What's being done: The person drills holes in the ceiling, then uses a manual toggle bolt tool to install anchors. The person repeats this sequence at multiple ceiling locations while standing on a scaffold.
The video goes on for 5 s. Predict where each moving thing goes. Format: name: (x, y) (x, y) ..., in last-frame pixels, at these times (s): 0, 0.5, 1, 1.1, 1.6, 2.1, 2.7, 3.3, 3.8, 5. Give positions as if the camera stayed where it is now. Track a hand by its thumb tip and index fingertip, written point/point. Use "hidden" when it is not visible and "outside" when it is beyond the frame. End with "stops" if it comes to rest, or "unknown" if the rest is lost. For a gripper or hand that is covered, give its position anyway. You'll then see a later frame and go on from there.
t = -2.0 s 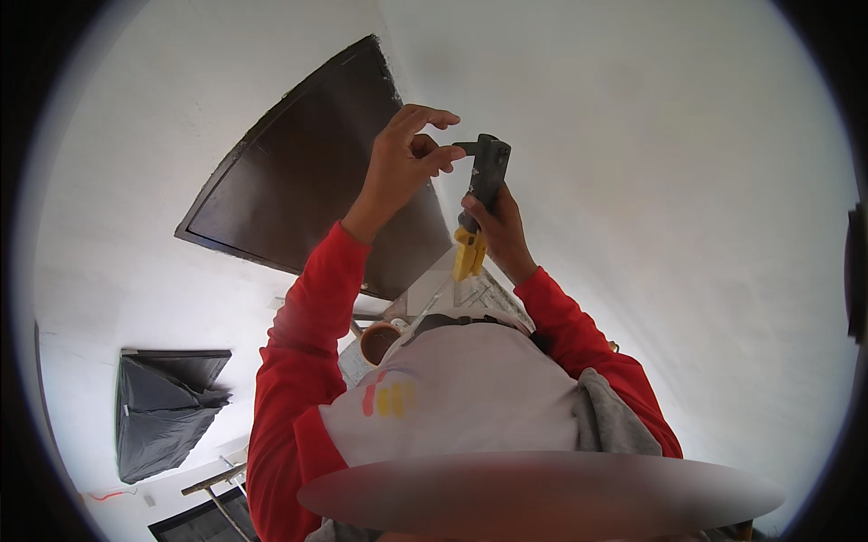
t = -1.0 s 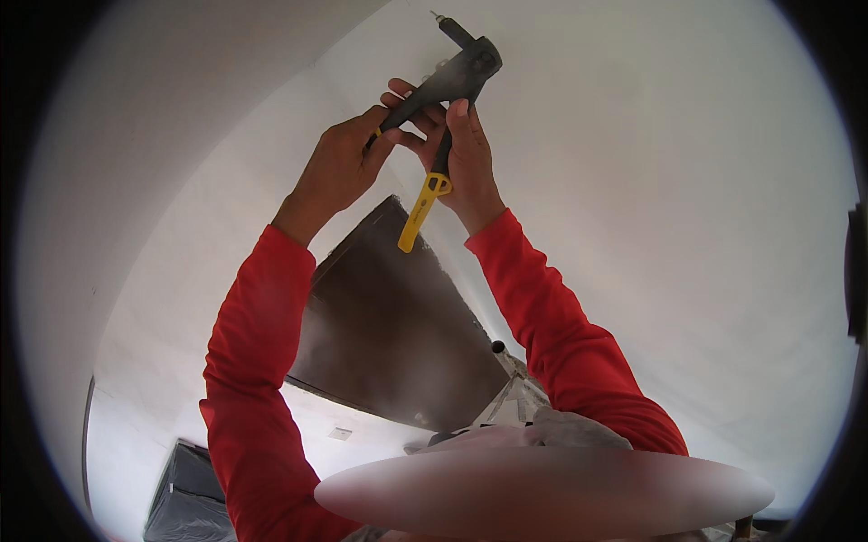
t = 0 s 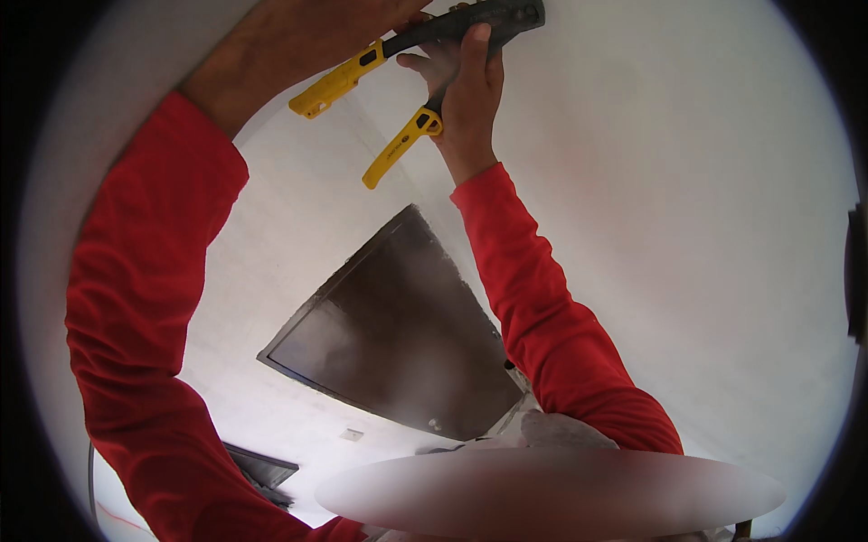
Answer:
black hand riveter with yellow handles: (427, 61) (423, 58) (441, 50) (424, 60) (413, 53) (395, 36) (428, 41) (393, 49) (393, 40) (437, 44)
left hand: (397, 5)/outside (393, 12)/outside (392, 99)/(397, 17) (382, 142)/(351, 32) (379, 127)/(327, 47) (348, 90)/(324, 51) (356, 52)/(322, 68) (356, 61)/(318, 43) (359, 87)/(323, 49) (355, 54)/(329, 44)
right hand: (485, 23)/(450, 13) (456, 19)/(437, 20) (452, 8)/(437, 17) (457, 7)/(439, 15) (461, 15)/outside outside (428, 104)/(426, 79) (427, 21)/(362, 12) (408, 2)/(377, 17) (433, 117)/(423, 97)

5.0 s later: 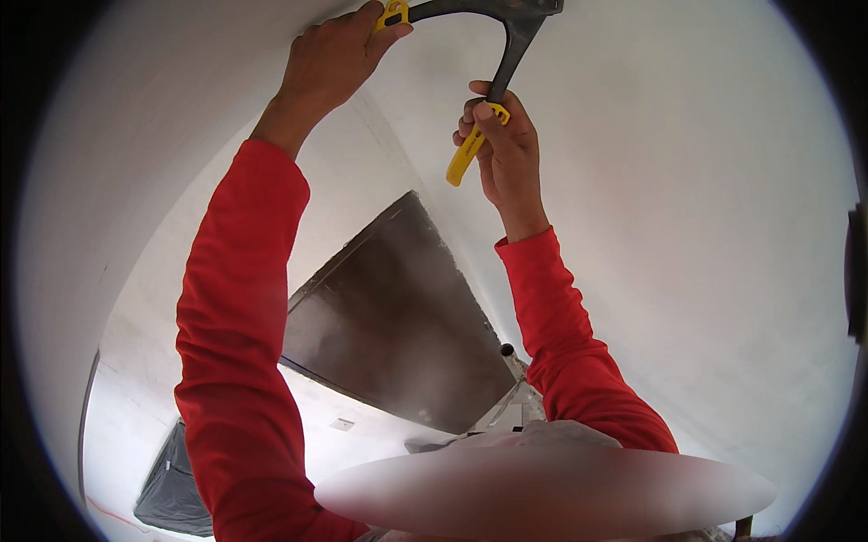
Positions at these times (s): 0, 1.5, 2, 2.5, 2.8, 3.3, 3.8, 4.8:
black hand riveter with yellow handles: (486, 34) (447, 26) (466, 118) (466, 283) (486, 321) (500, 312) (494, 333) (483, 334)
left hand: (401, 33)/(370, 20) (382, 61)/(376, 20) (428, 148)/(409, 136) (444, 308)/(430, 302) (470, 345)/(462, 340) (450, 373)/(448, 363) (412, 438)/(415, 433) (444, 455)/(445, 454)
right hand: (480, 101)/(467, 82) outside/(432, 0) (457, 102)/(448, 106) (456, 320)/(457, 298) (483, 323)/(485, 315) (500, 317)/(509, 308) (499, 342)/(505, 330) (599, 487)/(612, 466)

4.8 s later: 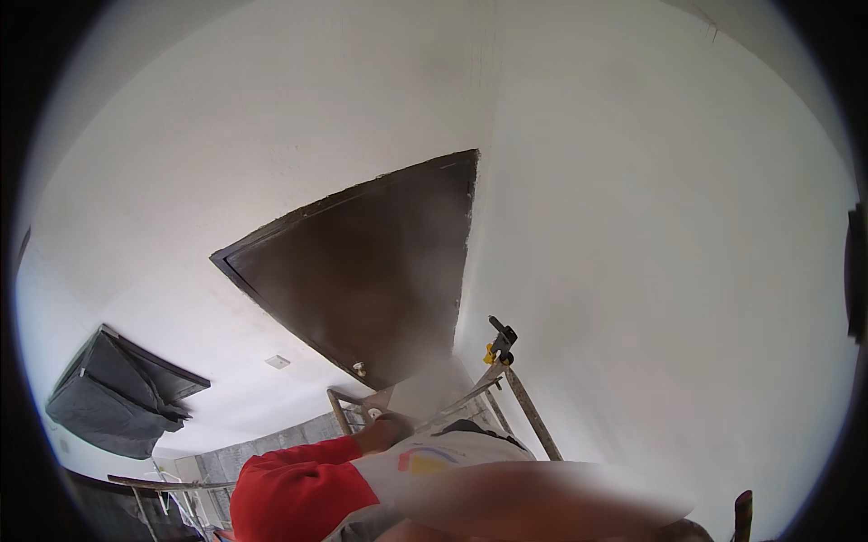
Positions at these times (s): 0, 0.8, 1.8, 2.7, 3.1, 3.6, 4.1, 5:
yellow corded electric drill: hidden hidden (543, 313) (434, 257) (452, 253) (437, 258) (455, 272) (503, 306)
left hand: (397, 440)/(397, 438) (391, 431)/(391, 416) (208, 6)/(124, 69) (195, 14)/(119, 76) (203, 16)/(119, 81) (195, 13)/(111, 83) (65, 181)/(69, 185) (77, 115)/(67, 152)
right hand: (548, 514)/(558, 497) (575, 488)/(577, 468) (556, 359)/(528, 332) (481, 278)/(415, 274) (490, 270)/(432, 274) (473, 267)/(427, 278) (489, 280)/(443, 295) (541, 333)/(484, 338)

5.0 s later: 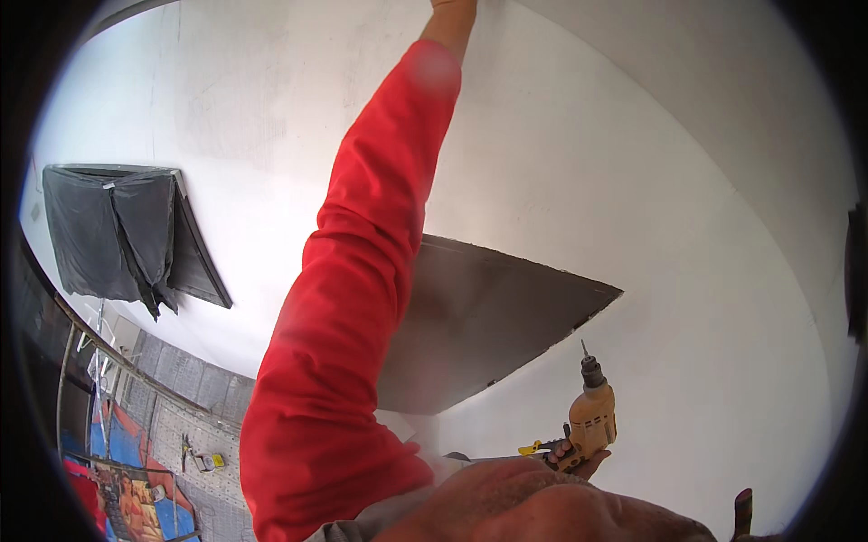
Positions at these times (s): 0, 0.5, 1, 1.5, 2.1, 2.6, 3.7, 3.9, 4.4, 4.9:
yellow corded electric drill: (591, 420) (566, 378) (573, 224) (576, 152) (567, 147) (553, 134) (560, 129) stops
left hand: outside (589, 21)/outside (556, 3)/outside outside outside outside unknown
right hand: (613, 452)/(568, 437) (596, 407)/(548, 389) (595, 263)/(556, 237) (587, 181)/(559, 156) (577, 177)/(548, 150) (561, 170)/(524, 138) (570, 162)/(528, 129) (570, 164)/(528, 131) (565, 158)/(525, 129) (564, 160)/(524, 130)

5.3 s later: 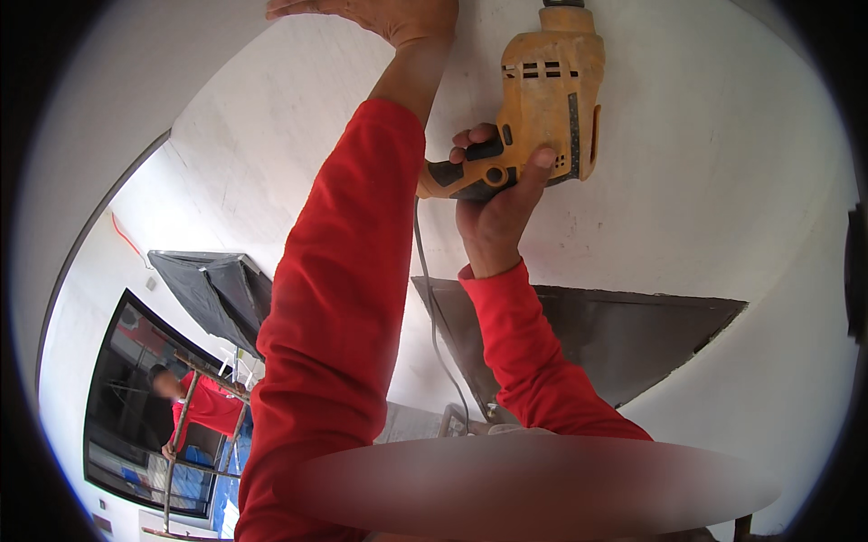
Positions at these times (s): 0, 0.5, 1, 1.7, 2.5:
yellow corded electric drill: (548, 102) (546, 100) (548, 104) (552, 108) (538, 83)
right hand: (562, 152)/(500, 118) (562, 155)/(499, 125) (575, 151)/(504, 118) (587, 156)/(512, 119) (567, 135)/(494, 107)

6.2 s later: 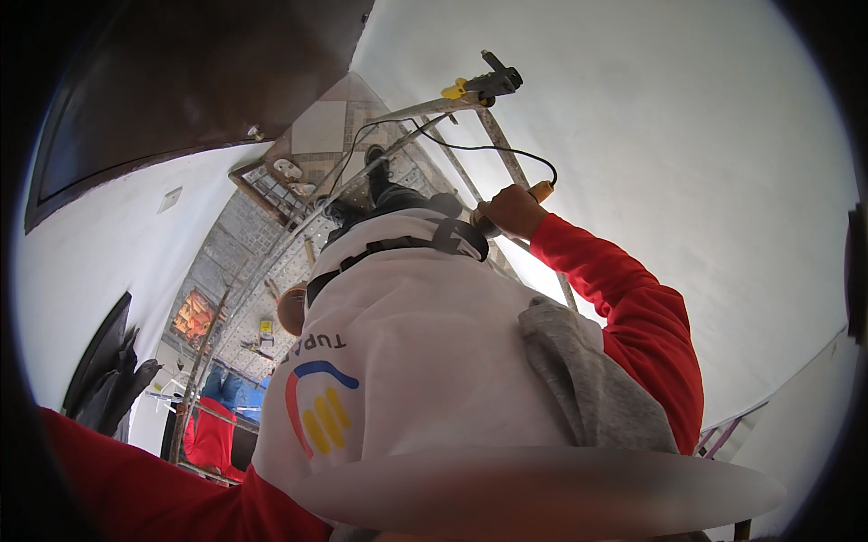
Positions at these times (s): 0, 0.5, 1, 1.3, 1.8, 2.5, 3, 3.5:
black hand riveter with yellow handles: (481, 85) (481, 85) (483, 79) (502, 75) (467, 40) (313, 155) (289, 190) (260, 211)
yellow corded electric drill: (505, 217) (500, 211) (481, 259) (481, 259) (481, 259) (481, 259) hidden hidden
small metal blind rivet: hidden hidden hidden hidden hidden (230, 294) (195, 264) (152, 226)
right hand: (505, 232)/(487, 211) (510, 217)/(483, 190) (488, 80)/(496, 64) (504, 71)/(508, 60) (476, 51)/(466, 11) (290, 175)/(274, 142) (269, 220)/(242, 196) (235, 221)/(208, 201)

